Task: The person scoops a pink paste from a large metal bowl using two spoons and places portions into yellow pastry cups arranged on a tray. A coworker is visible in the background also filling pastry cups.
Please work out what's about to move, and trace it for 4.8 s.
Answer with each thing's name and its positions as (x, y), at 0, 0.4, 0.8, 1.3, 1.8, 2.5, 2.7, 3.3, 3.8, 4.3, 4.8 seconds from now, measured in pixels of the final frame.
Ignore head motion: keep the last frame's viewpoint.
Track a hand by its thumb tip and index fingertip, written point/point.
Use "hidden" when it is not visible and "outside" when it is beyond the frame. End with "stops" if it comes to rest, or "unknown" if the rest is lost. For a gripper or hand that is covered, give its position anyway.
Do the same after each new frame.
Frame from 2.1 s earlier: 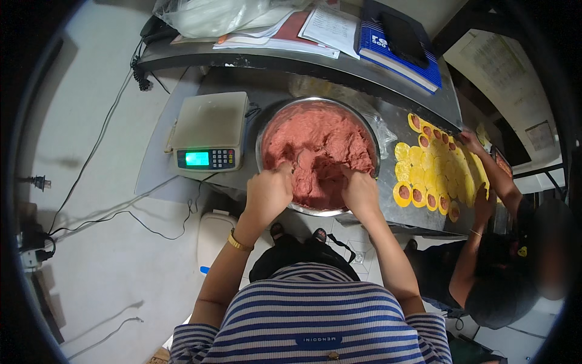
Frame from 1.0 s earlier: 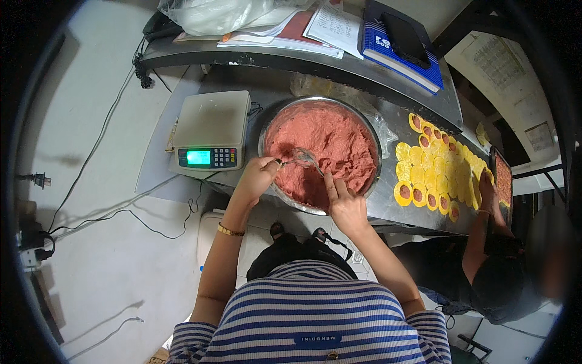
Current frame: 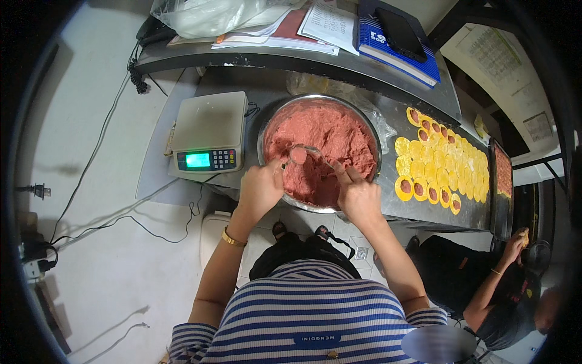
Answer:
round metal measuring spoon: (295, 157) (304, 155) (317, 160) (286, 157) (262, 166) (313, 174) (296, 158) (273, 142) (293, 151) (298, 145) (300, 152)
metal tablespoon: (319, 156) (327, 167) (345, 175) (488, 202) (490, 200) (365, 141) (334, 158) (298, 169) (329, 152) (317, 146) (322, 150)
left hand: (279, 168)/(277, 171) (292, 171)/(291, 166) (302, 170)/(299, 170) (268, 171)/(271, 166) (248, 175)/(245, 174) (290, 173)/(288, 180) (268, 163)/(271, 168) (260, 161)/(262, 161) (274, 161)/(278, 168) (282, 151)/(283, 162) (286, 156)/(284, 167)
right hand: (343, 189)/(333, 166) (348, 180)/(342, 171) (363, 190)/(354, 189) (484, 213)/(484, 211) (487, 209)/(485, 209) (398, 168)/(388, 155) (367, 167)/(351, 160) (312, 186)/(316, 187) (350, 173)/(341, 162) (351, 180)/(340, 158) (350, 183)/(340, 160)

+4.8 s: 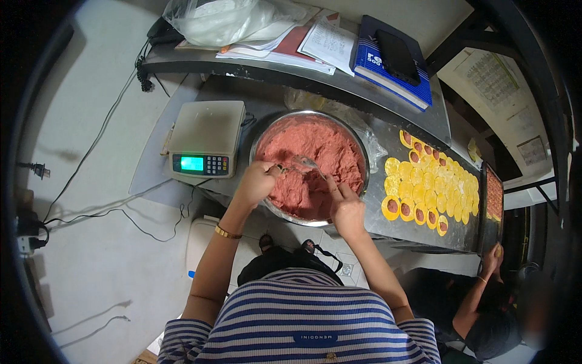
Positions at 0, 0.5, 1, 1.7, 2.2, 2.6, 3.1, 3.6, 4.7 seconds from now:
round metal measuring spoon: (290, 166) (289, 167) (295, 175) (286, 165) (301, 176) (279, 177) (300, 190) (269, 165) (282, 168)
metal tablespoon: (312, 165) (308, 167) (309, 174) (305, 163) (392, 181) (479, 220) (404, 169) (298, 177) (304, 162)
left hand: (277, 168)/(274, 178) (272, 171)/(269, 181) (279, 182)/(276, 184) (274, 174)/(271, 176) (288, 189)/(292, 182) (266, 182)/(253, 188) (282, 196)/(276, 197) (249, 174)/(250, 176) (270, 171)/(274, 179)
right hand: (336, 199)/(328, 176) (333, 204)/(325, 180) (325, 204)/(319, 183) (331, 199)/(327, 180) (402, 211)/(395, 202) (475, 235)/(478, 231) (422, 196)/(419, 184) (327, 186)/(318, 180) (334, 196)/(324, 170)

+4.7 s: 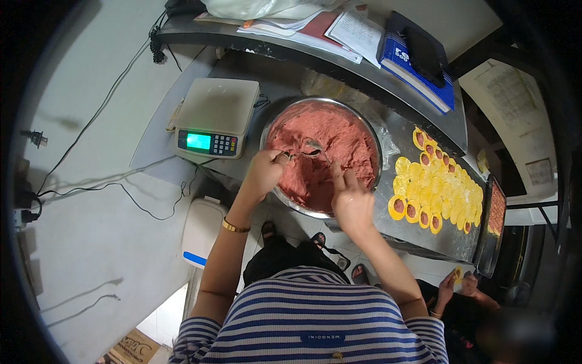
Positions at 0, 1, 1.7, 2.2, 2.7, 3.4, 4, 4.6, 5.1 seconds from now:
round metal measuring spoon: (294, 154) (300, 157) (311, 168) (297, 155) (304, 151) (311, 160) (305, 151) (300, 156) (302, 156)
metal tablespoon: (317, 150) (318, 158) (323, 160) (315, 158) (334, 150) (333, 157) (330, 164) (319, 155) (325, 154)
left hand: (280, 155)/(284, 164) (286, 159)/(283, 170) (291, 172)/(289, 176) (284, 158)/(283, 168) (281, 158)/(279, 162) (290, 168)/(287, 171) (282, 163)/(283, 163) (283, 162)/(281, 170) (286, 166)/(285, 167)
right hand: (344, 189)/(337, 161) (343, 199)/(339, 170) (343, 182)/(334, 165) (339, 197)/(335, 168) (355, 192)/(350, 170) (357, 194)/(352, 170) (345, 192)/(340, 181) (341, 196)/(337, 168) (347, 196)/(343, 172)

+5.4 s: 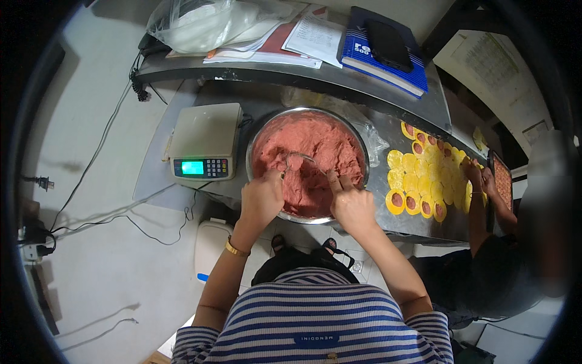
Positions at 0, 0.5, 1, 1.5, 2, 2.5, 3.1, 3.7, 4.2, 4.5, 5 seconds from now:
round metal measuring spoon: (289, 166) (302, 168) (282, 162) (269, 167) (299, 187) (271, 167) (273, 164) (264, 167) (280, 164) (284, 167) (284, 168)
metal tablespoon: (308, 159) (325, 176) (441, 192) (472, 209) (383, 163) (302, 188) (310, 202) (310, 178) (303, 158) (308, 162) (298, 164)
left hand: (278, 179)/(276, 179) (291, 181)/(291, 179) (267, 176)/(269, 167) (254, 176)/(248, 180) (275, 190)/(276, 192) (252, 180)/(255, 180) (256, 178)/(256, 180) (249, 179)/(250, 184) (265, 172)/(264, 182) (266, 170)/(265, 184) (268, 172)/(270, 183)
right hand: (341, 198)/(335, 175) (340, 188)/(334, 184) (443, 215)/(439, 209) (466, 227)/(471, 220) (407, 188)/(401, 176) (335, 194)/(331, 192) (332, 202)/(323, 196) (333, 193)/(326, 183) (337, 196)/(327, 169) (339, 198)/(326, 173) (334, 201)/(321, 175)

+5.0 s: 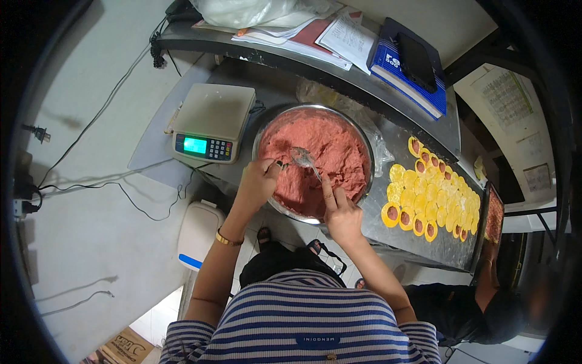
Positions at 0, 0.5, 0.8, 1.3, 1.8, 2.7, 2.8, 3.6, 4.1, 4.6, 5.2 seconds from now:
round metal measuring spoon: (290, 162) (291, 163) (297, 173) (283, 153) (295, 156) (294, 162) (289, 158) (275, 158) (274, 149) (287, 161) (293, 163)
metal tablespoon: (306, 160) (311, 158) (304, 163) (313, 157) (313, 158) (467, 231) (461, 232) (316, 184) (296, 193) (321, 159) (319, 160)
left hand: (274, 163)/(273, 174) (268, 175)/(264, 185) (276, 185)/(275, 184) (265, 164)/(266, 165) (282, 169)/(276, 171) (276, 173)/(277, 167) (271, 170)/(273, 162) (251, 167)/(254, 168) (256, 162)/(255, 166) (265, 167)/(261, 176) (275, 167)/(269, 175)
right hand: (334, 204)/(327, 175) (332, 194)/(325, 171) (328, 187)/(321, 174) (334, 199)/(331, 178) (339, 193)/(333, 176) (458, 249)/(463, 244) (454, 246)/(457, 242) (352, 192)/(335, 181) (315, 201)/(316, 204) (342, 185)/(339, 167) (340, 201)/(335, 172)

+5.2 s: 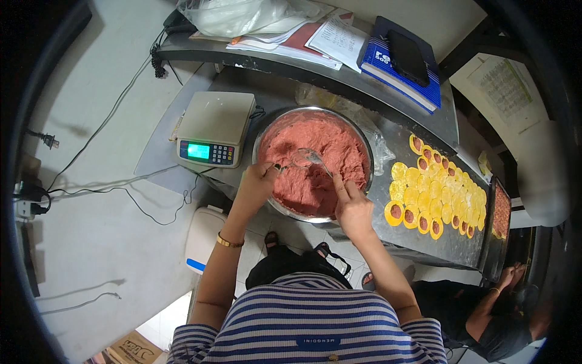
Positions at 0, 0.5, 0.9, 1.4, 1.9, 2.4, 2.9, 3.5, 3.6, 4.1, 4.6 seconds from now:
round metal measuring spoon: (292, 164) (297, 162) (309, 173) (300, 159) (321, 170) (326, 177) (321, 178) (309, 182) (310, 187) (274, 165) (279, 159)
metal tablespoon: (317, 160) (316, 162) (314, 160) (314, 161) (350, 175) (400, 218) (423, 205) (464, 204) (422, 184) (312, 185) (316, 203)
left hand: (275, 169)/(270, 177) (274, 170)/(269, 178) (289, 182)/(289, 182) (291, 168)/(286, 170) (308, 181)/(305, 178) (306, 182)/(307, 182) (299, 184)/(303, 180) (288, 186)/(290, 187) (287, 186)/(289, 188) (252, 172)/(255, 174) (260, 168)/(262, 173)
right hand: (340, 200)/(333, 171) (336, 200)/(333, 172) (337, 191)/(330, 178) (333, 205)/(331, 180) (369, 200)/(356, 198) (407, 244)/(399, 236) (423, 230)/(421, 223) (455, 229)/(461, 220) (431, 209)/(430, 196) (338, 192)/(332, 187) (335, 203)/(337, 199)

